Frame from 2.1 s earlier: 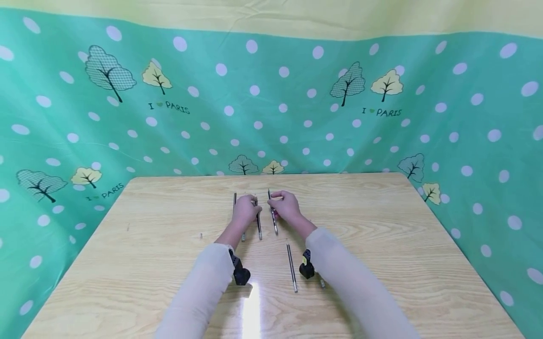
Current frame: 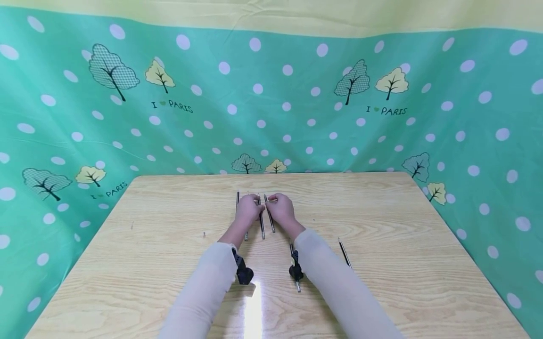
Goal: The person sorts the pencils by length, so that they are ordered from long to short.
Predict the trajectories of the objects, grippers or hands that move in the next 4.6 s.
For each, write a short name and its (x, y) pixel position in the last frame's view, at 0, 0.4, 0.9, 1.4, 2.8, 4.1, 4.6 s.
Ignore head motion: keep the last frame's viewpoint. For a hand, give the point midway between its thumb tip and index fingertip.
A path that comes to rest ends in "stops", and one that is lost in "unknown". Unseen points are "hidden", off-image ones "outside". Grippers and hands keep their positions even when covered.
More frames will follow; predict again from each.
left hand: (258, 203) (258, 203) (258, 199) (259, 202) (277, 241) (290, 260) (289, 259)
right hand: (264, 202) (267, 200) (272, 198) (280, 200) (304, 228) (314, 253) (312, 255)

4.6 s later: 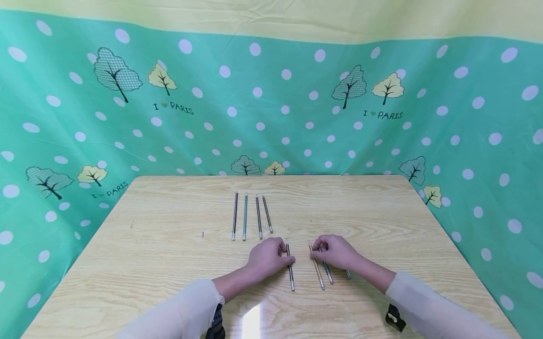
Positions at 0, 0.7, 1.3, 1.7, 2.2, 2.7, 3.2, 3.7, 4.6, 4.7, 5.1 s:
dark blue striped pencil: (290, 266) (279, 261) (278, 260) (277, 258) (278, 254) (279, 251) (281, 248) (280, 246) (281, 244) (282, 243) (281, 233)
yellow pencil: (316, 266) (317, 265) (317, 265) (318, 261) (317, 256) (312, 251) (303, 247) (298, 246) (295, 243) (295, 243) (298, 239)
left hand: (286, 258) (279, 254) (279, 252) (278, 250) (278, 245) (278, 238) (277, 234) (275, 232) (276, 229) (276, 227) (276, 218)
right hand: (309, 255) (309, 258) (311, 260) (311, 257) (310, 247) (306, 242) (297, 239) (291, 237) (289, 235) (289, 234) (292, 231)

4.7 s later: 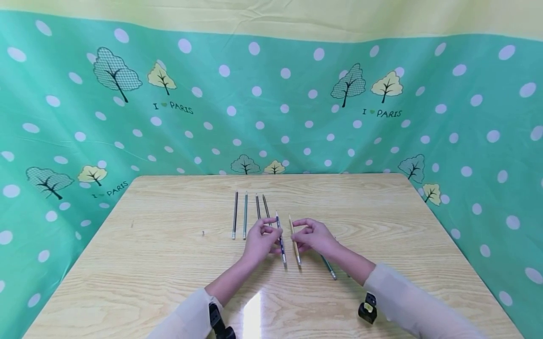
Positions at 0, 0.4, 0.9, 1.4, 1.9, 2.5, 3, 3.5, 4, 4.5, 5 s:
dark blue striped pencil: (282, 241) (282, 231) (283, 218) (281, 213) stops
yellow pencil: (295, 241) (298, 237) (300, 237) (300, 236) (301, 236) (302, 234) (305, 230) (306, 226) (306, 218) (302, 213) (298, 209)
left hand: (276, 226) (276, 216) (277, 205) (275, 202) (275, 199) (276, 202) stops
right hand: (289, 233) (292, 230) (294, 229) (294, 229) (295, 227) (297, 226) (300, 222) (302, 218) (301, 210) (296, 203) (292, 200)

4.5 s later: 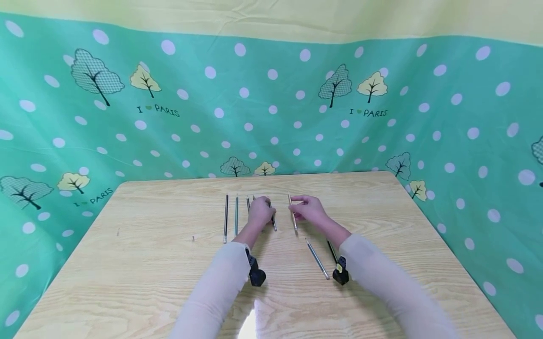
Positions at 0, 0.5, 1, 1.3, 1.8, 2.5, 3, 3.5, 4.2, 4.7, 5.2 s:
yellow pencil: (293, 214) (289, 210) (286, 210) (285, 210) stops
left hand: (269, 206) (269, 206) (268, 206) (268, 205) (268, 206) (269, 205) (268, 205) (268, 205) (272, 205) (280, 215) (295, 239)
right hand: (287, 204) (283, 202) (280, 202) (278, 203) (277, 205) (276, 205) (277, 205) (276, 206) (289, 204) (304, 212) (320, 226)

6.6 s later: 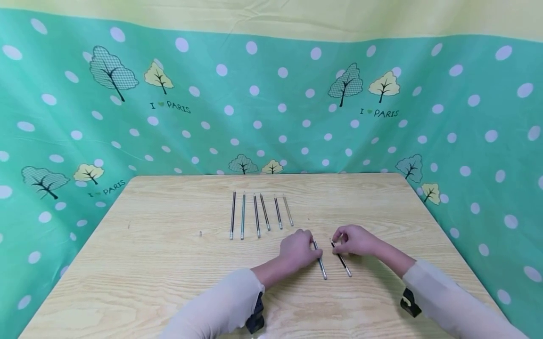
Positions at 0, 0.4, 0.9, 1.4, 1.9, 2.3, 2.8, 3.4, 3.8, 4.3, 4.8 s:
teal striped pencil: (320, 259) (311, 256) (308, 254) (301, 250) (293, 244) (289, 243) (285, 239) (282, 238) (285, 238) stops
black pencil: (341, 258) (343, 258) (344, 258) (345, 256) (343, 253) (338, 248) (329, 238) (314, 238) (308, 237) stops
left hand: (313, 251) (309, 249) (308, 249) (303, 244) (295, 237) (291, 235) (285, 231) (280, 229) (282, 227) stops
right hand: (331, 249) (332, 251) (335, 253) (336, 253) (334, 250) (329, 242) (322, 232) (309, 230) (302, 229) stops

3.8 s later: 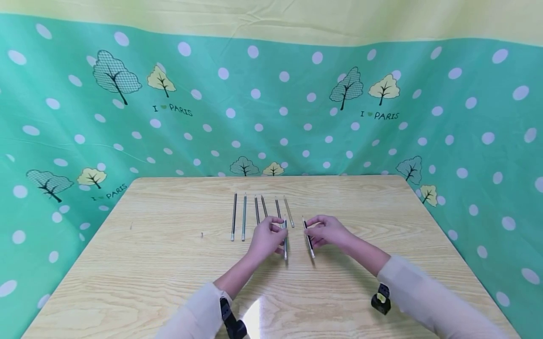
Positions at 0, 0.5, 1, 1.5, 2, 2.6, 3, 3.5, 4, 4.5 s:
teal striped pencil: (286, 239) (285, 238) (289, 237) (293, 235) (297, 226) (301, 211) stops
black pencil: (309, 238) (306, 237) (305, 238) (310, 236) (316, 233) (321, 229) (322, 229) (324, 228) stops
left hand: (283, 229) (282, 227) (284, 225) (289, 224) (293, 215) (297, 201) (297, 199) (296, 199) (296, 201) (297, 203)
right hand: (304, 231) (301, 230) (301, 230) (304, 229) (311, 226) (316, 222) (317, 221) (318, 220) stops

